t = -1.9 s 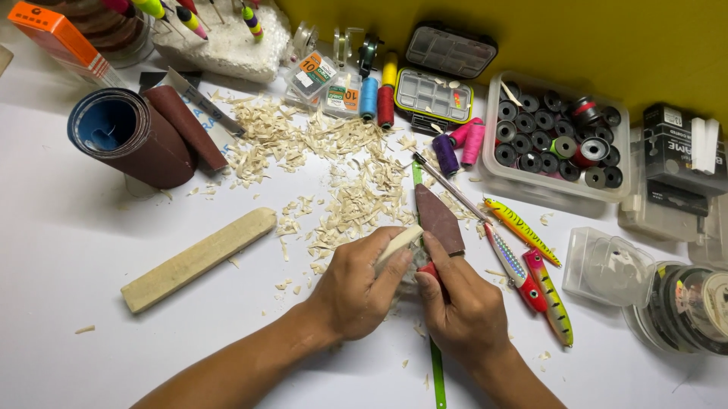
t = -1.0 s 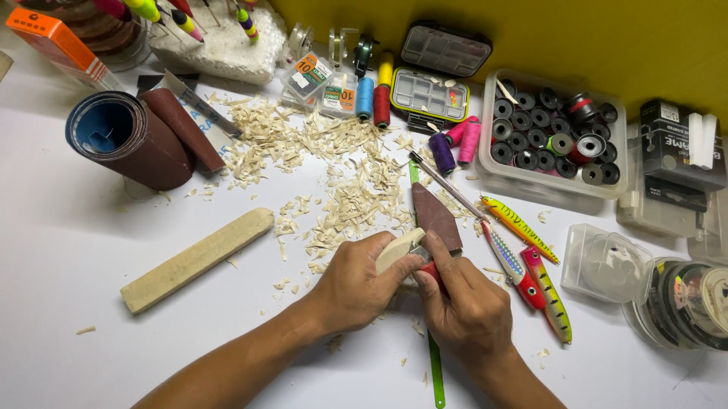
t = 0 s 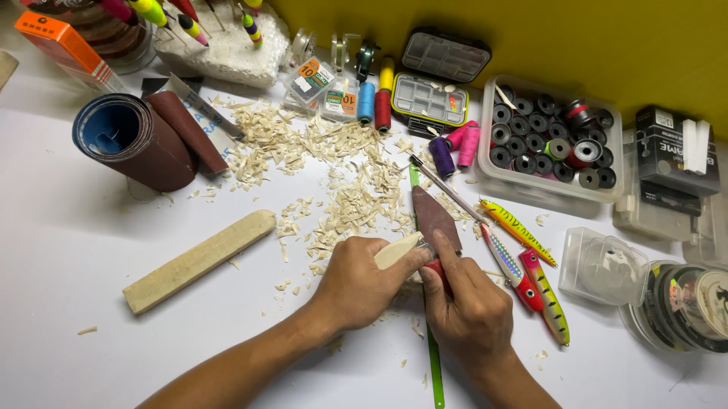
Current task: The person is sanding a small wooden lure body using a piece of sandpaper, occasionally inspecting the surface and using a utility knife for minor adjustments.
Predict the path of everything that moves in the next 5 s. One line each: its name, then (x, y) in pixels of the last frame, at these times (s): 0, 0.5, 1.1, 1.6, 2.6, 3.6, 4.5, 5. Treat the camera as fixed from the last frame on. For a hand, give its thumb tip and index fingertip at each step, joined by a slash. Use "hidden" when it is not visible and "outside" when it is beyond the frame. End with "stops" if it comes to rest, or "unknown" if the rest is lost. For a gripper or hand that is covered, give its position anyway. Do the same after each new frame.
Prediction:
left hand: (425, 254)/(384, 282) (424, 252)/(378, 280) (423, 252)/(378, 282) (408, 246)/(385, 278) (415, 263)/(390, 273) (417, 257)/(383, 282) (411, 264)/(412, 259) (414, 266)/(403, 273)
right hand: (425, 269)/(439, 233) (424, 269)/(438, 233) (423, 267)/(437, 232) (426, 273)/(436, 234) (425, 275)/(431, 238) (426, 271)/(430, 240) stops

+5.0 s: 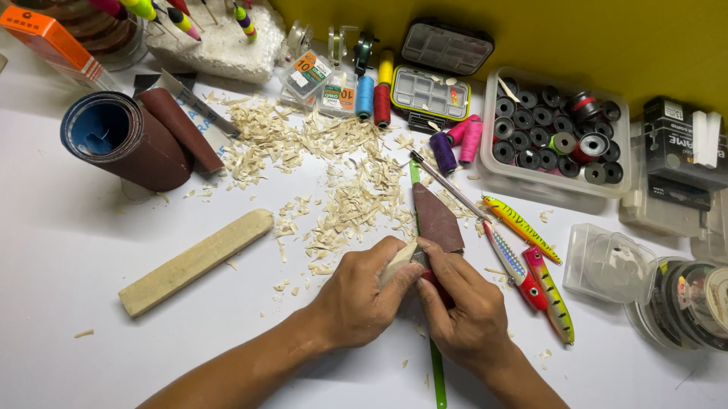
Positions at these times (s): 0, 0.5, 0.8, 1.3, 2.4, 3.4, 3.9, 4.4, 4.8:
small pale wooden lure body: (397, 260) (395, 257) (395, 257) (393, 254) (407, 273) (410, 270) (417, 268) (408, 271) (396, 253)
red utility knife: (432, 281) (429, 278) (431, 274) (426, 277) (453, 275) (465, 291) (465, 288) (463, 288) (441, 266)
left hand: (414, 266)/(402, 274) (413, 263)/(412, 263) (415, 263)/(411, 269) (414, 261)/(412, 273) (413, 252)/(407, 294) (422, 279)/(424, 273) (417, 275)/(426, 253) (424, 285)/(426, 268) (415, 266)/(412, 243)
right hand: (423, 278)/(425, 241) (419, 278)/(422, 234) (423, 275)/(423, 235) (418, 278)/(421, 235) (428, 273)/(415, 250) (449, 267)/(438, 265) (443, 271)/(437, 260) (441, 270)/(434, 263) (450, 273)/(438, 234)

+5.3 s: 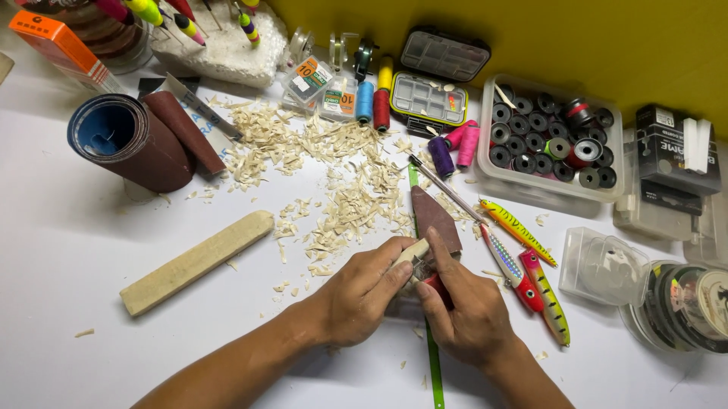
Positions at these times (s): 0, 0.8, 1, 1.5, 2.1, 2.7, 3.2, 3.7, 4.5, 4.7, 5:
red utility knife: (437, 285) (431, 281) (430, 279) (425, 276) (422, 274) (421, 269) (424, 273) (425, 278) (420, 272) (420, 271) (422, 281)
left hand: (408, 264)/(427, 257) (415, 272)/(416, 272) (414, 271)/(410, 275) (411, 268)/(398, 277) (411, 268)/(399, 279) (411, 265)/(403, 276) (411, 269)/(415, 259) (414, 273)/(420, 248) (410, 269)/(409, 271) (409, 268)/(408, 270) (410, 270)/(416, 268)
right hand: (422, 285)/(436, 235) (424, 285)/(426, 237) (423, 283)/(426, 236) (421, 278)/(422, 239) (420, 279)/(422, 241) (421, 275)/(418, 238) (423, 277)/(419, 236) (420, 285)/(423, 236) (420, 280)/(417, 242) (421, 279)/(417, 238) (414, 288)/(423, 237)

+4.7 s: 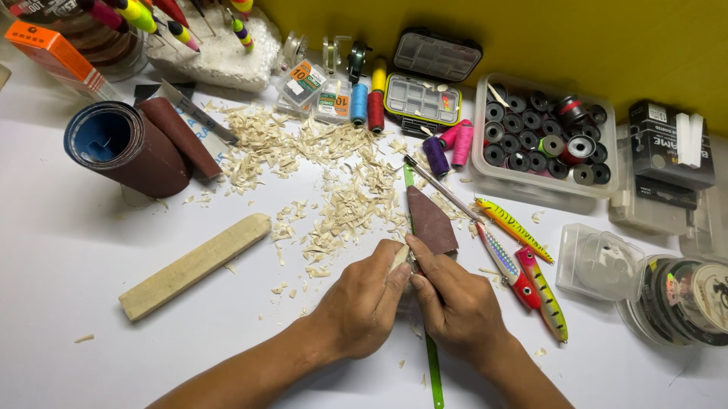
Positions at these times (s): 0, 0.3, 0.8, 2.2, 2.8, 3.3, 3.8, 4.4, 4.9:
small pale wooden lure body: (399, 258) (395, 259) (395, 263) (391, 268) stops
red utility knife: (416, 270) (418, 280) (418, 279) (425, 287) (425, 287) (426, 287) (432, 285) (424, 289) (426, 290)
left hand: (405, 268)/(404, 270) (406, 270)/(412, 268) (409, 270)/(407, 273) (411, 277)/(396, 284) (413, 275)/(397, 288) (413, 276)/(399, 289) (412, 275)/(401, 289) (413, 277)/(415, 284) (417, 278)/(416, 293)
right hand: (417, 278)/(413, 237) (410, 287)/(418, 237) (416, 282)/(413, 240) (412, 289)/(415, 245) (412, 287)/(411, 247) (413, 286)/(410, 249) (418, 286)/(411, 251) (411, 292)/(412, 247) (412, 290)/(412, 252)

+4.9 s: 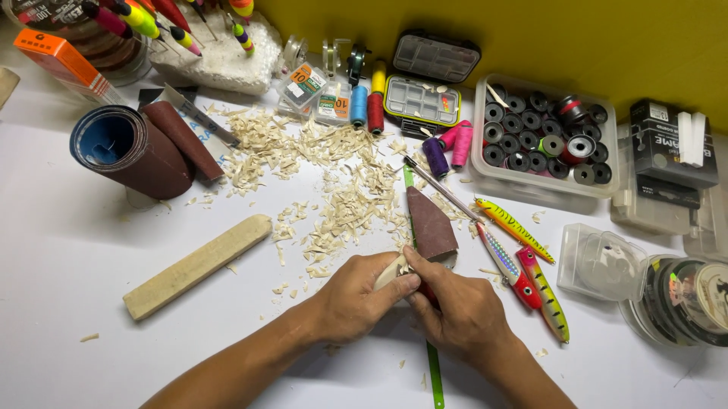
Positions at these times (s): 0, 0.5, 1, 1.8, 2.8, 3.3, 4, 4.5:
left hand: (416, 279)/(416, 293) (418, 276)/(415, 296) (419, 275)/(405, 297) (398, 245)/(392, 295) (413, 279)/(409, 282) (416, 275)/(399, 293) (413, 275)/(407, 282) (414, 275)/(411, 277)
right hand: (412, 291)/(411, 253) (414, 288)/(411, 252) (417, 286)/(408, 253) (413, 292)/(415, 237) (415, 287)/(414, 243) (420, 286)/(411, 249) (414, 287)/(413, 243) (415, 291)/(415, 243)

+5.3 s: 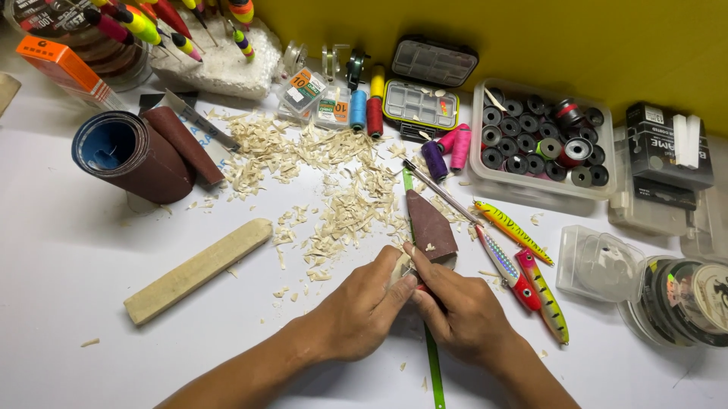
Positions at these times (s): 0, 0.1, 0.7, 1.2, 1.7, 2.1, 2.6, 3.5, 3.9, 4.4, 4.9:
small folded brown sandpaper piece: (430, 225) (430, 225) (430, 225) (430, 225) (430, 225) (445, 222) (438, 224) stops
right hand: (415, 294)/(413, 248) (415, 291)/(413, 248) (416, 290)/(412, 254) (415, 291)/(411, 256) (415, 287)/(415, 246) (413, 282)/(416, 234) (417, 284)/(419, 237) (414, 286)/(417, 240) (416, 284)/(418, 242) (414, 286)/(415, 242) (416, 280)/(420, 235)

